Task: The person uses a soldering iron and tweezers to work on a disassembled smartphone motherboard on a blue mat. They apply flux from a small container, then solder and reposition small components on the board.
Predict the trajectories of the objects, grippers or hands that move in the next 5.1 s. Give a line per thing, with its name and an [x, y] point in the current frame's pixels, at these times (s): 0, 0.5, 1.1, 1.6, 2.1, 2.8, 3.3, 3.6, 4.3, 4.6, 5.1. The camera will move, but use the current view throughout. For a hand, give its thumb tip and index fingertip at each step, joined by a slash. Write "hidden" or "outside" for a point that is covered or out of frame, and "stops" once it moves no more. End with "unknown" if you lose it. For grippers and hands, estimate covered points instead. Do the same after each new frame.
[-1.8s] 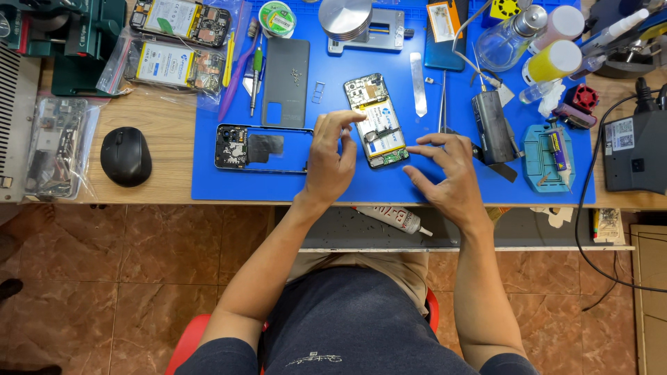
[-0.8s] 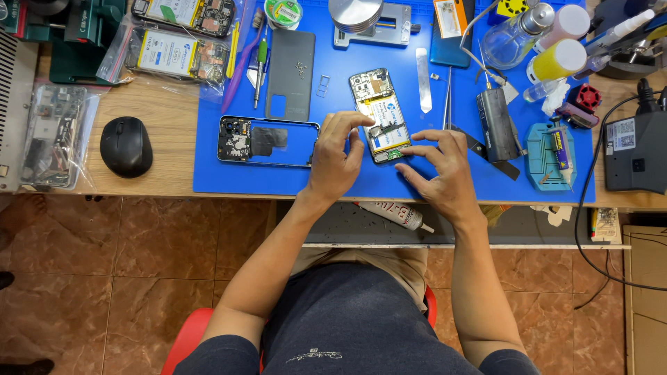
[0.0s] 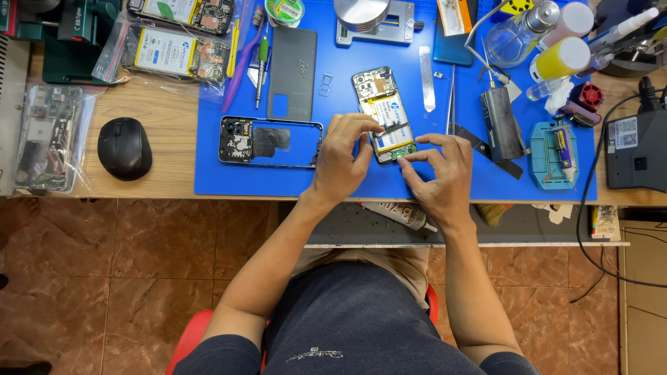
opened smartphone with exposed battery and boards: [384, 115] [385, 112] [384, 114] [385, 112] [384, 112] [383, 112] [384, 113] [383, 113] [378, 101] [381, 96] [381, 96]
small green-labelled spool: [287, 10] [287, 10] [287, 10] [287, 10] [287, 10] [287, 10] [287, 10] [287, 10] [287, 10] [287, 10] outside
left hand: [364, 135]/[383, 130] [368, 139]/[386, 137] [374, 150]/[397, 145] [380, 161]/[402, 152] [380, 159]/[402, 152] [381, 161]/[398, 155] [379, 160]/[399, 155] [377, 158]/[403, 141] [372, 148]/[369, 114] [360, 129]/[356, 99] [294, 12]/outside
right hand: [402, 157]/[409, 159] [402, 157]/[410, 169] [402, 172]/[418, 165] [407, 167]/[415, 161] [406, 162]/[411, 172] [425, 166]/[430, 169] [410, 173]/[414, 166] [426, 167]/[424, 153] [411, 148]/[415, 129] [412, 144]/[414, 129] [415, 144]/[415, 132]

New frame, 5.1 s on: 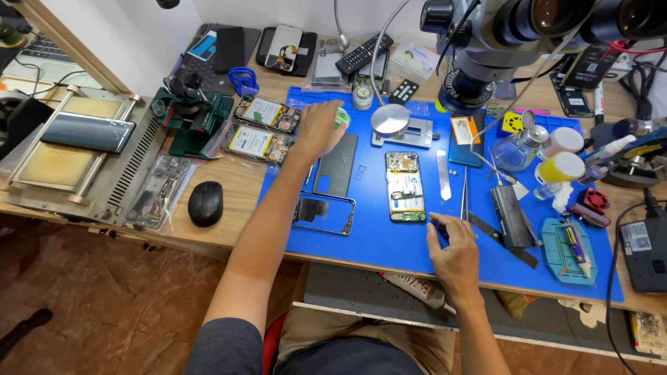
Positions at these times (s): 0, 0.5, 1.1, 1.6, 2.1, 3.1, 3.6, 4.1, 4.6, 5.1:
small jar of solder paste: [363, 97] [363, 97] [374, 139] [384, 175] [430, 247] [393, 234] [383, 227] [381, 215] [375, 204] [379, 205]
clear round jar lid: [363, 91] [363, 91] [368, 128] [373, 166] [413, 236] [464, 216] [494, 209] [487, 206] stops
flat metal spatula: [443, 175] [443, 175] [443, 175] [443, 175] [443, 175] [443, 175] [443, 175] [437, 171] [438, 185] [432, 203]
small green-labelled spool: [342, 118] [359, 122] [358, 128] stops
left hand: [343, 127]/[342, 105] [365, 122]/[362, 103] [367, 109]/[361, 91] [376, 183]/[366, 148] [399, 245]/[405, 221] [368, 220]/[384, 223] [386, 242]/[372, 203] [384, 230]/[367, 198] [385, 224]/[370, 195] [385, 224]/[373, 197]
right hand: [430, 227]/[431, 217] [430, 229]/[431, 218] [445, 226]/[442, 221] [451, 227]/[450, 221] [410, 247]/[414, 230] [453, 229]/[472, 208] [492, 218]/[510, 203] [444, 191]/[450, 178] [448, 202]/[447, 195] [411, 210]/[422, 206]

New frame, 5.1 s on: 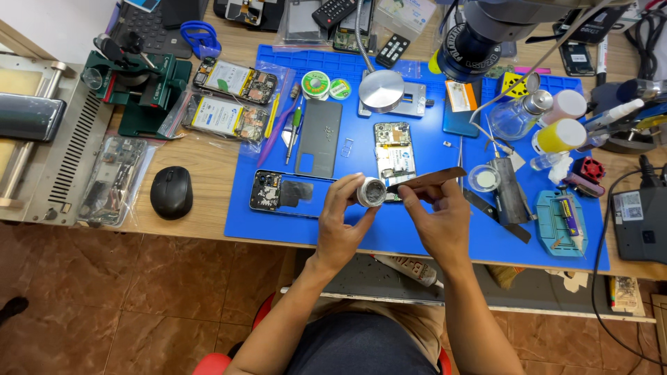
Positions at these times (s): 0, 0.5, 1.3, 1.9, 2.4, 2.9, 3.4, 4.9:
small jar of solder paste: [371, 193] [366, 190] [367, 194] [368, 193] [368, 193] [369, 194] [368, 195] [360, 174]
flat metal spatula: [427, 179] [438, 196] [412, 195] [410, 200] [410, 201] [409, 202] [419, 195] [415, 243]
left hand: [376, 204]/[362, 176] [372, 203]/[356, 177] [373, 203]/[361, 178] [374, 205]/[362, 178] [374, 205]/[363, 179] [373, 205]/[363, 179] [375, 206]/[363, 180] [415, 244]/[421, 243]
right hand: [404, 189]/[416, 184] [408, 190]/[425, 186] [389, 194]/[393, 187] [390, 197]/[391, 193] [390, 198]/[390, 197] [387, 200]/[389, 197] [394, 198]/[399, 191] [404, 269]/[416, 241]

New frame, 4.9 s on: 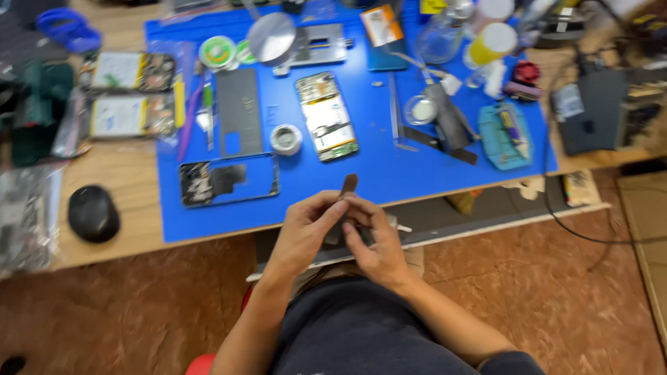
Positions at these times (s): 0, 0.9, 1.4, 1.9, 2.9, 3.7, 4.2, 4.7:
flat metal spatula: [345, 198] [319, 200] [334, 196] [325, 195] [323, 189] stops
green-handled soldering iron: hidden outside outside [392, 188] [376, 187] [372, 186] stops
left hand: [343, 199]/[351, 196] [327, 201]/[325, 181] [337, 200]/[332, 181] [329, 197]/[325, 185] [327, 191]/[323, 178] stops
right hand: [343, 226]/[347, 195] outside outside [388, 187]/[393, 178] [375, 188]/[381, 180] [371, 189]/[375, 178] stops

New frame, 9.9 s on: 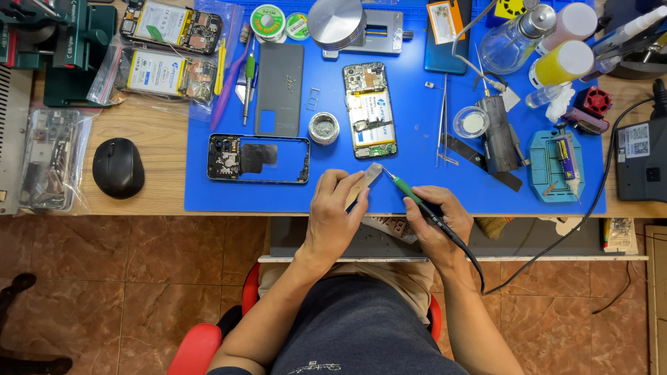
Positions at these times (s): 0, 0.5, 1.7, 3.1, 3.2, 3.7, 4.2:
green-handled soldering iron: [413, 195] [412, 194] [410, 194] [410, 195] [410, 195] [427, 197] [470, 140]
right hand: [409, 196]/[416, 187] [408, 197]/[416, 188] [406, 198]/[413, 188] [405, 199]/[413, 188] [406, 199]/[413, 189] [427, 200]/[434, 195] [434, 156]/[450, 141]

